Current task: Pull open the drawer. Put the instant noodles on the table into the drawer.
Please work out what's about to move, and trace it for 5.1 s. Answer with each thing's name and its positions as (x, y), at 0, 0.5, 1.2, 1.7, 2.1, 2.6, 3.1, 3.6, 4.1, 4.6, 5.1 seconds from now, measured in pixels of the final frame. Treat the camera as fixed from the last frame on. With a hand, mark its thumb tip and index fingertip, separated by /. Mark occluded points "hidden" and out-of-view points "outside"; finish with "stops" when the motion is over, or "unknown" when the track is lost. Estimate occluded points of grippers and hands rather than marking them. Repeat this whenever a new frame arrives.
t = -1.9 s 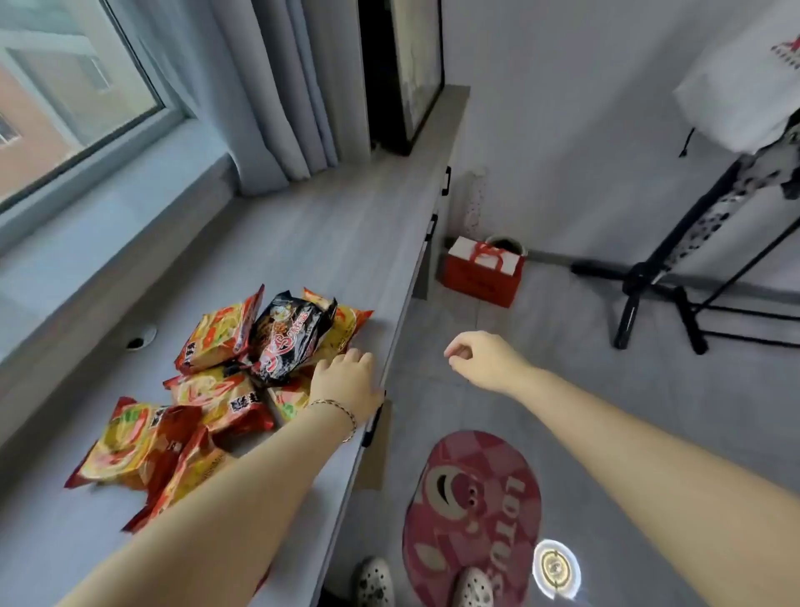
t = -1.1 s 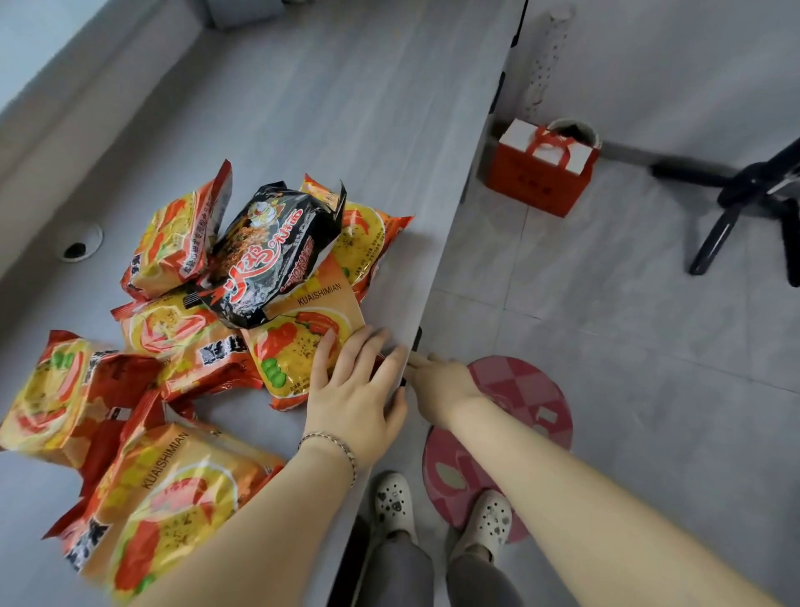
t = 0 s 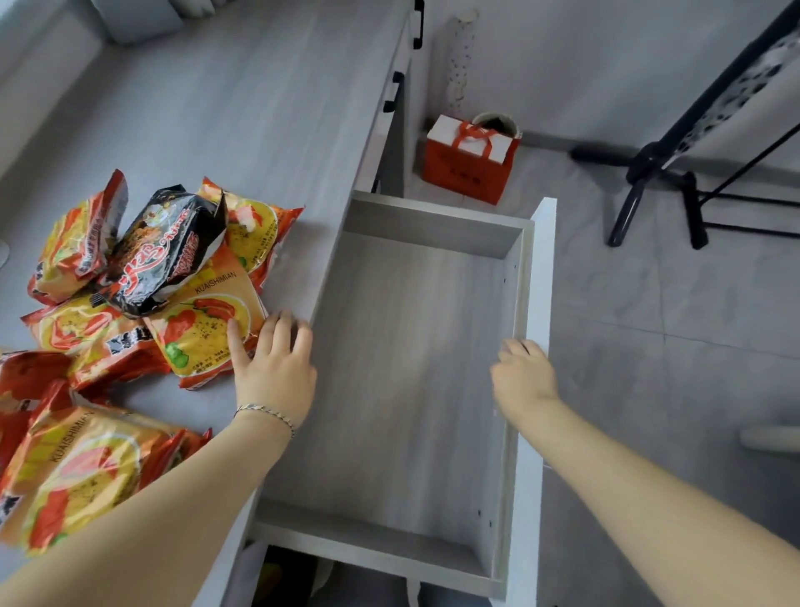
gray wooden drawer: (406, 388) (433, 394) (444, 382) stops
black noodle packet: (162, 248) (162, 248) (176, 240) (177, 233) (383, 286) (396, 361) (409, 386) stops
orange noodle packet: (206, 319) (206, 319) (209, 346) (311, 308) (480, 362) (486, 375) (488, 400) stops
orange noodle packet: (252, 229) (252, 229) (252, 229) (252, 229) (252, 229) (252, 229) (252, 229) (251, 257) (422, 321) (466, 355) (473, 357)
orange noodle packet: (94, 338) (94, 338) (94, 338) (94, 338) (94, 338) (94, 338) (94, 338) (82, 330) (192, 314) (388, 333) (381, 358)
left hand: (289, 381)/(289, 341) (294, 361)/(295, 333) (189, 298)/(152, 229) (159, 282)/(140, 235) (338, 308)/(358, 292) (380, 431)/(395, 383) (273, 297)/(268, 290) (184, 317)/(129, 287) (219, 308)/(189, 272) (419, 378)/(417, 324) (344, 340)/(341, 317)
right hand: (506, 389)/(500, 377) (533, 394)/(531, 379) (159, 357)/(247, 277) (285, 340)/(327, 291) (451, 361)/(485, 357) (497, 373)/(505, 354) (333, 269)/(326, 247) (250, 301)/(267, 218) (388, 341)/(446, 301) (471, 321)/(485, 309) (408, 334)/(399, 323)

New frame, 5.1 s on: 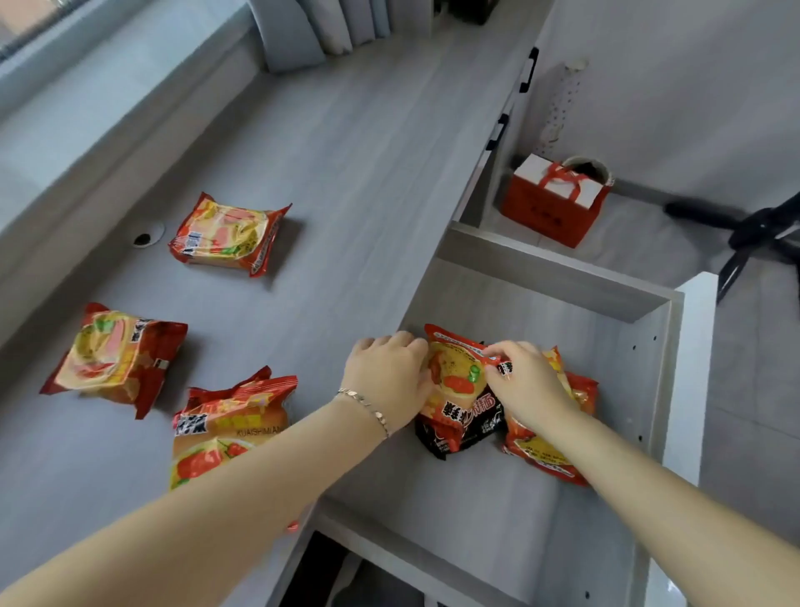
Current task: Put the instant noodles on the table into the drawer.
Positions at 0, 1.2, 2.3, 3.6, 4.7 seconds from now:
orange noodle packet: (231, 438) (474, 365) (548, 407) stops
orange noodle packet: hidden (354, 413) (441, 393) stops
orange noodle packet: (228, 235) (228, 235) (228, 235) (505, 294) (522, 328)
orange noodle packet: (115, 358) (115, 358) (115, 358) (361, 342) (434, 493)
left hand: (430, 358)/(427, 336) (370, 374)/(332, 317) (301, 293)/(301, 272) (406, 403)/(406, 327) (451, 485)/(416, 424)
right hand: (487, 364)/(478, 352) (498, 323)/(509, 344) (378, 301)/(366, 303) (555, 305)/(547, 316) (448, 486)/(452, 463)

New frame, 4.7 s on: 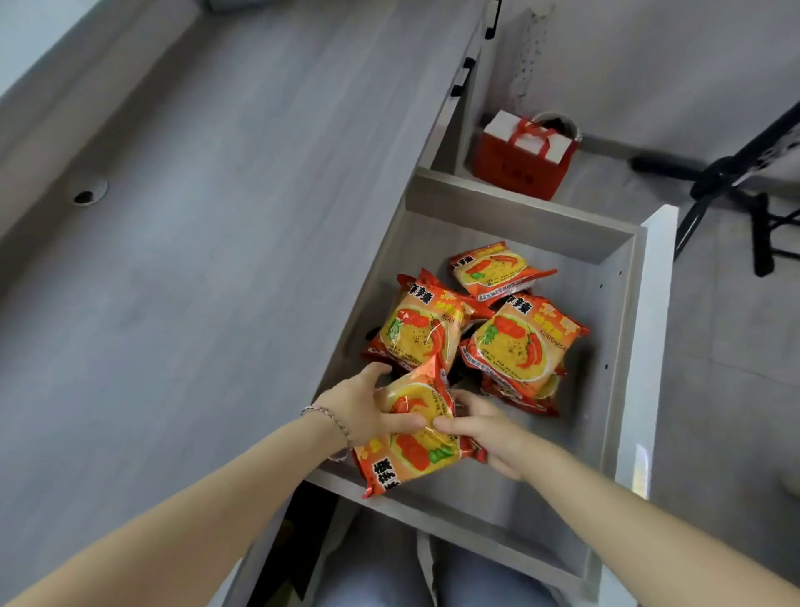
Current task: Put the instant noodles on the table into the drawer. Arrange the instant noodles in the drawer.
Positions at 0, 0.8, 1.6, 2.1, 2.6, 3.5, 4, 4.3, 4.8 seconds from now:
orange noodle packet: hidden hidden (414, 323) (414, 323) (414, 323) (417, 344) (462, 459) (445, 464) (458, 460)
orange noodle packet: (422, 325) (424, 322) (397, 416) (364, 431) (369, 433) (377, 428) (365, 430) stops
orange noodle packet: (412, 428) (367, 428) (372, 464) hidden hidden hidden hidden hidden hidden
left hand: (428, 418)/(393, 369) (403, 432)/(396, 401) (367, 389)/(340, 349) (372, 412)/(372, 375) (399, 437)/(386, 390) (414, 355)/(408, 344) (416, 388)/(407, 370) (401, 414)/(393, 388) (401, 417)/(391, 392)
right hand: (426, 422)/(429, 401) (428, 345)/(445, 344) (416, 423)/(400, 393) (378, 395)/(384, 382) (402, 401)/(393, 390) (402, 389)/(439, 311) (453, 423)/(456, 428) (434, 428)/(439, 424) (471, 376)/(496, 352)

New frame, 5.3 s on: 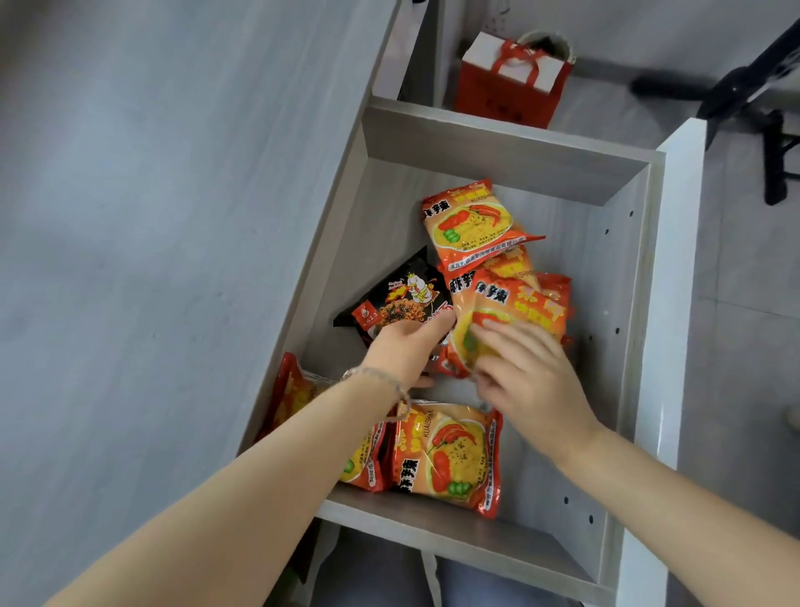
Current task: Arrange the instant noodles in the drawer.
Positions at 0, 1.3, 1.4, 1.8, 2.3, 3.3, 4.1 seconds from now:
black noodle packet: (400, 304) (400, 304) (400, 304) (419, 306) (436, 297) (442, 264) (442, 264)
orange noodle packet: (517, 359) (517, 359) (517, 359) (517, 359) (517, 359) (517, 359) (531, 320)
orange noodle packet: (494, 269) (494, 269) (494, 269) (522, 279) (514, 272) (338, 325) (360, 335)
orange noodle packet: (506, 323) (444, 469) (449, 463) stops
left hand: (464, 311)/(444, 338) (371, 399)/(362, 376) (371, 388)/(358, 377) (402, 328)/(381, 338) (412, 319)/(392, 323) (354, 359)/(332, 310) (386, 339)/(387, 301)
right hand: (473, 373)/(477, 375) (395, 414)/(413, 399) (417, 372)/(426, 400) (467, 315)/(524, 239) (497, 314)/(529, 219) (334, 360)/(327, 314) (480, 322)/(573, 304)

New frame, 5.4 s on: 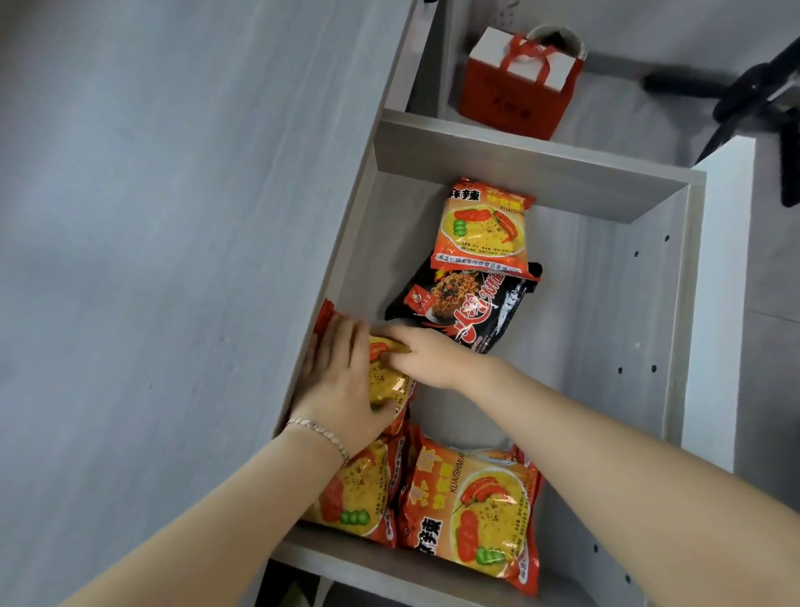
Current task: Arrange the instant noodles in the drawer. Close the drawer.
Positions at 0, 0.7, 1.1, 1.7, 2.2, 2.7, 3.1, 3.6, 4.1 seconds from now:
gray wooden drawer: (500, 363) (500, 363) (500, 363) (500, 363) (500, 363) (500, 363) (500, 363) (475, 370) (387, 353)
black noodle packet: (465, 300) (465, 300) (465, 300) (465, 300) (425, 258) (389, 278) (397, 273) (397, 273) hidden
orange noodle packet: (369, 373) (375, 366) (382, 368) (378, 376) (373, 371) (369, 376) (371, 399) (371, 399) hidden
orange noodle packet: (485, 229) (484, 214) (514, 407) (475, 404) (475, 400) (475, 400) (475, 400) (475, 400) hidden
left hand: (399, 390)/(364, 308) (408, 402)/(404, 321) (411, 404)/(404, 327) (424, 364)/(391, 329) (421, 359)/(362, 281) (417, 351)/(402, 310) (418, 284)/(428, 224) (331, 287)/(313, 226) (314, 280)/(316, 224)
right hand: (380, 356)/(363, 330) (441, 233)/(504, 203) (541, 447)/(489, 384) (466, 370)/(460, 360) (462, 268)/(473, 279) (423, 292)/(426, 292) (598, 304)/(583, 282) (649, 355)/(722, 314) (471, 312)/(459, 281)

